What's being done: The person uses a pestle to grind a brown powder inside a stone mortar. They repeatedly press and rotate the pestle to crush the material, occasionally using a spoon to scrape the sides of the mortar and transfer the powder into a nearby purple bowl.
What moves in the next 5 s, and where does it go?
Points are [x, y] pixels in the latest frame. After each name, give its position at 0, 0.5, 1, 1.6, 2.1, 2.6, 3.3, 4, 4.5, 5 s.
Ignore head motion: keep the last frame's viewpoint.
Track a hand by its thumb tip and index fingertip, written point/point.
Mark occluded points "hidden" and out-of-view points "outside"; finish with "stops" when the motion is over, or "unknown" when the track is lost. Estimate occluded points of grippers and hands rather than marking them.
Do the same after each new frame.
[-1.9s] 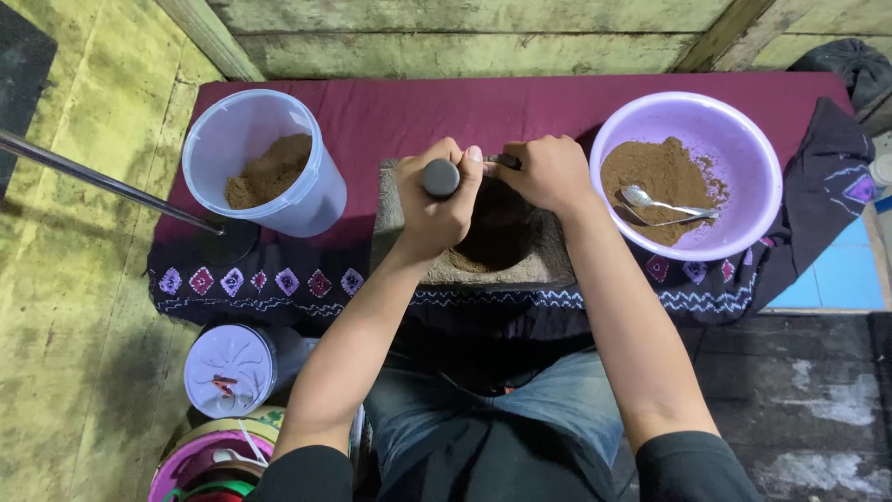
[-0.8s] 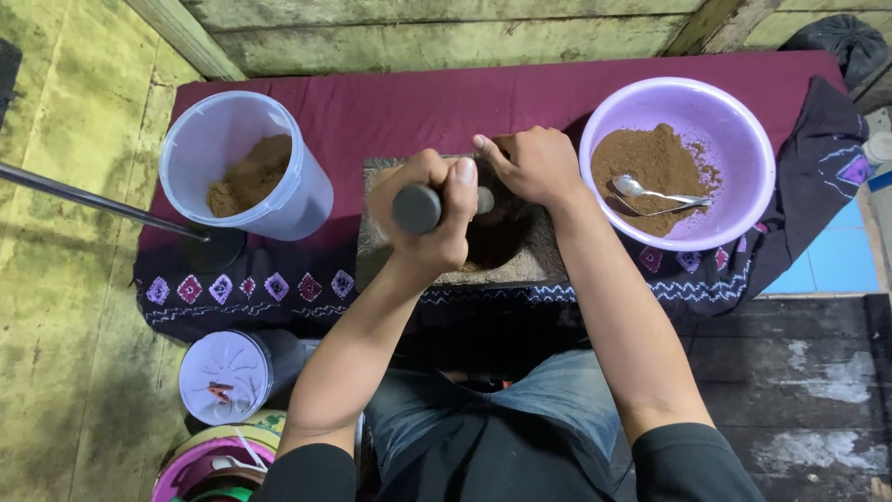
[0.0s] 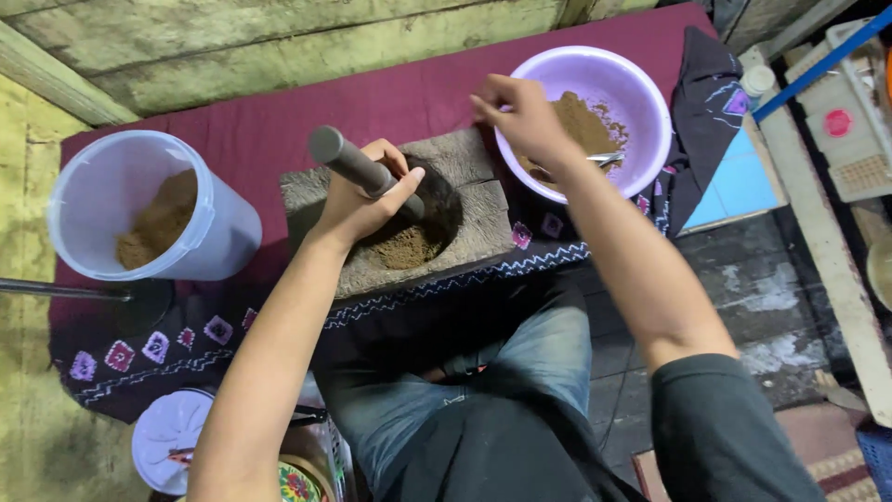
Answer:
dark gray cylindrical pestle: [374, 177] [368, 168] [342, 129] [332, 127] [338, 135] stops
large metal spoon: [592, 160] [566, 166] [572, 172] [605, 140] [441, 191] [387, 219] [381, 225] hidden hidden [375, 235]
left hand: [422, 172]/[404, 180] [416, 163]/[407, 184] [381, 107]/[372, 142] [353, 91]/[339, 102] [365, 122]/[352, 130] [367, 136]/[361, 143] [364, 140]/[362, 144] [364, 141]/[359, 143] [358, 140]/[346, 135] [362, 141]/[357, 143]
right hand: [472, 101]/[482, 115] [581, 179]/[577, 178] [580, 168]/[579, 169] [615, 137]/[596, 127] [490, 179]/[470, 176] [432, 191]/[440, 208] [422, 207]/[439, 214] [421, 194]/[418, 190] [437, 190]/[442, 213] [435, 212]/[436, 217]

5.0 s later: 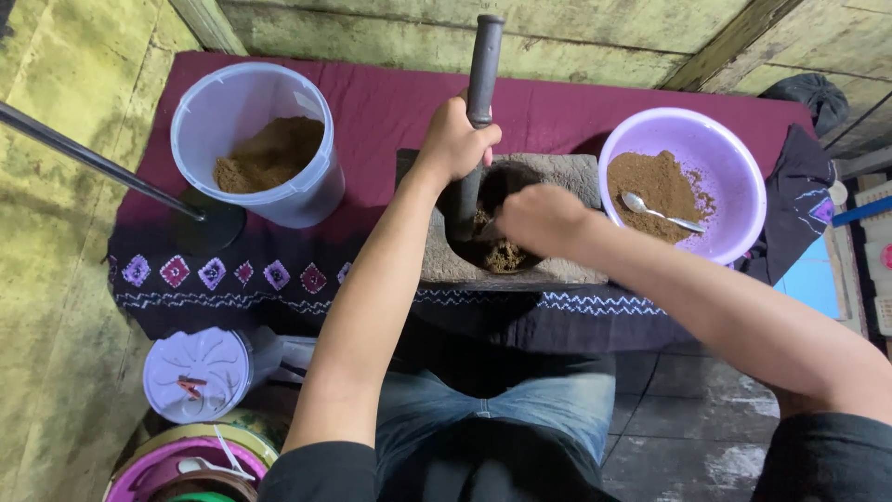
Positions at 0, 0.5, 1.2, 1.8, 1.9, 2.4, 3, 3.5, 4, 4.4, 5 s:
large metal spoon: [498, 226] hidden hidden [510, 203] [508, 208] [488, 219] [490, 217] [502, 216] [504, 209] [505, 203] [500, 214]
right hand: [533, 223]/[529, 227] [523, 199]/[522, 189] [516, 214]/[513, 221] [542, 196]/[525, 200] [536, 202]/[518, 202] [514, 220]/[518, 231] [518, 204]/[519, 217] [531, 207]/[509, 206] [519, 214]/[522, 230] [534, 200]/[537, 215] [522, 206]/[530, 223]

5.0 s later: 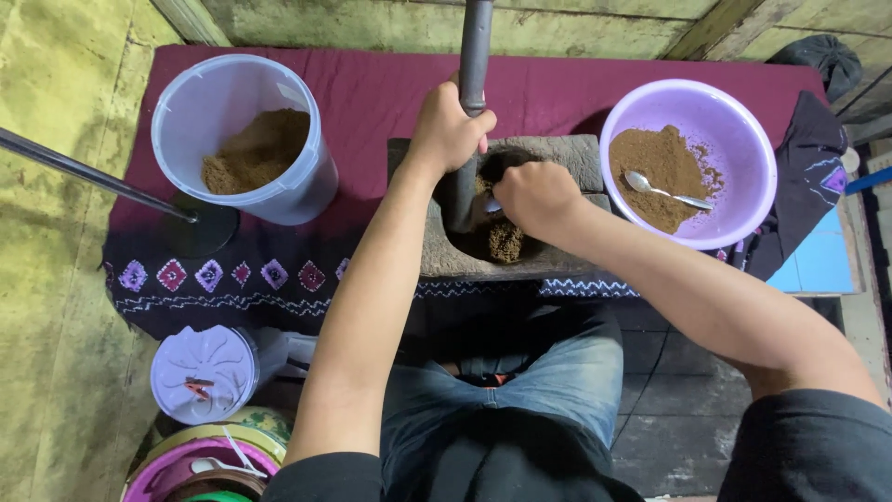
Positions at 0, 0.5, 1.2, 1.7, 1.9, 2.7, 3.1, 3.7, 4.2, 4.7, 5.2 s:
large metal spoon: [499, 201] [499, 190] [498, 199] [498, 206] [500, 204] [508, 197] [510, 205] [514, 217] [516, 227] [510, 214] [504, 201]
left hand: [490, 118]/[479, 112] [490, 120]/[481, 115] [501, 125]/[491, 132] [501, 125]/[492, 133] [503, 125]/[493, 136] [499, 128]/[490, 134] [501, 122]/[490, 130] [497, 119]/[489, 128] [497, 121]/[486, 132] [501, 125]/[490, 141] [499, 128]/[490, 141]
right hand: [522, 191]/[530, 209] [525, 185]/[531, 197] [515, 200]/[521, 219] [517, 196]/[530, 209] [506, 211]/[518, 222] [540, 166]/[539, 189] [508, 199]/[513, 211] [514, 197]/[521, 207] [529, 212]/[545, 222] [513, 200]/[527, 218] [529, 187]/[536, 209]

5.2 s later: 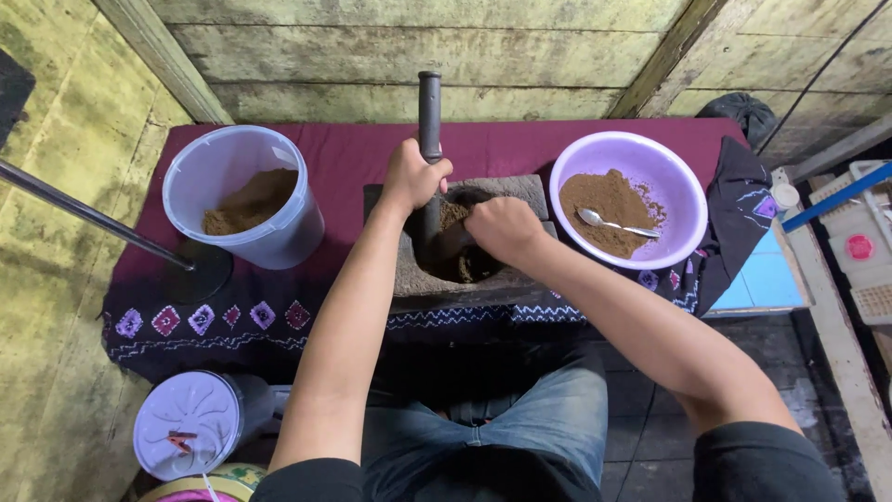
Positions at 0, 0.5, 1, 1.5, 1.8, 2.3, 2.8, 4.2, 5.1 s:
dark gray cylindrical pestle: [431, 167] [430, 164] [428, 164] [428, 163] [429, 164] [428, 165] [429, 165] [441, 171] [447, 157]
large metal spoon: [467, 233] [458, 242] [454, 243] [469, 251] [456, 236] [465, 229] [475, 220] [623, 216] [623, 216]
left hand: [452, 167]/[445, 178] [452, 165]/[445, 171] [450, 167]/[442, 173] [449, 166]/[442, 172] [451, 167]/[443, 176] [451, 167]/[443, 171] [451, 168]/[443, 170] [464, 167]/[451, 161] [479, 109]/[468, 156]
right hand: [488, 219]/[495, 237] [475, 229]/[483, 242] [471, 228]/[480, 237] [480, 243]/[497, 251] [477, 226]/[491, 238] [474, 232]/[483, 246] [496, 219]/[501, 234] [486, 185]/[491, 178] [482, 200]/[483, 182]

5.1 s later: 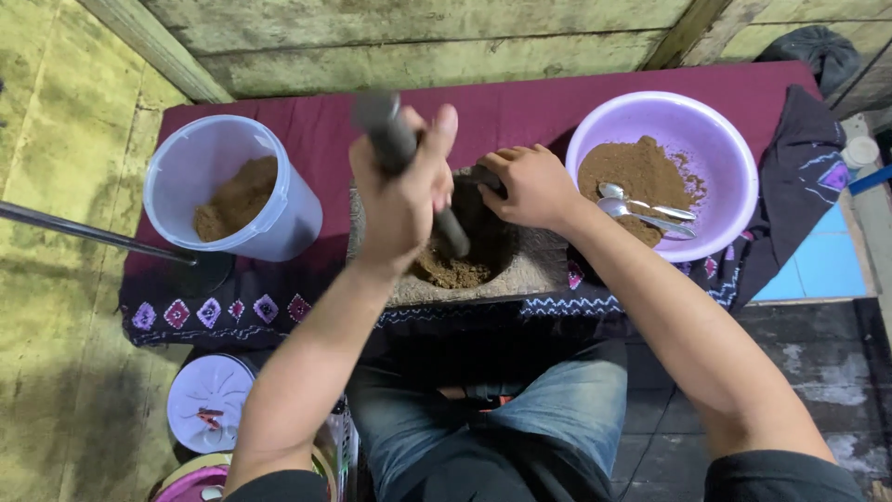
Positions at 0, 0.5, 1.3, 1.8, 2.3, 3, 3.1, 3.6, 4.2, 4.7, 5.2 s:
dark gray cylindrical pestle: [415, 174] [428, 244] [439, 253] [432, 240] [411, 230] [400, 202] [419, 206] [449, 194] [466, 227] [445, 210] [440, 215]
left hand: [451, 111]/[442, 170] [471, 210]/[447, 259] [473, 233]/[453, 276] [464, 209]/[450, 253] [444, 195]/[427, 239] [425, 180]/[413, 222] [454, 172]/[439, 207] [487, 163]/[473, 198] [508, 204]/[488, 237] [491, 180]/[478, 225] [486, 183]/[465, 232]
right hand: [482, 192]/[485, 170] [484, 190]/[481, 166] [480, 197]/[482, 167] [508, 167]/[506, 169] [497, 169]/[511, 180] [490, 175]/[504, 179] [488, 181]/[506, 179] [485, 175]/[504, 177] [487, 176]/[506, 178] stops

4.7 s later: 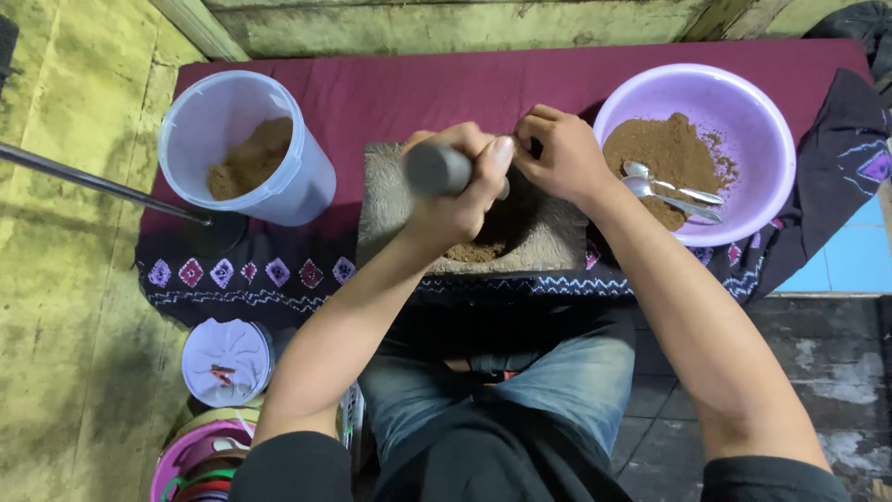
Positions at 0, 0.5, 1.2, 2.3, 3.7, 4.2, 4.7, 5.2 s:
dark gray cylindrical pestle: [464, 176] [459, 181] [444, 207] [435, 220] [391, 207] [446, 202] [500, 204] [458, 208]
left hand: [515, 146]/[497, 194] [510, 148]/[483, 200] [494, 178]/[466, 227] [475, 186]/[459, 229] [436, 166]/[413, 222] [494, 169]/[475, 216] [550, 191]/[515, 222] [503, 177]/[480, 222]

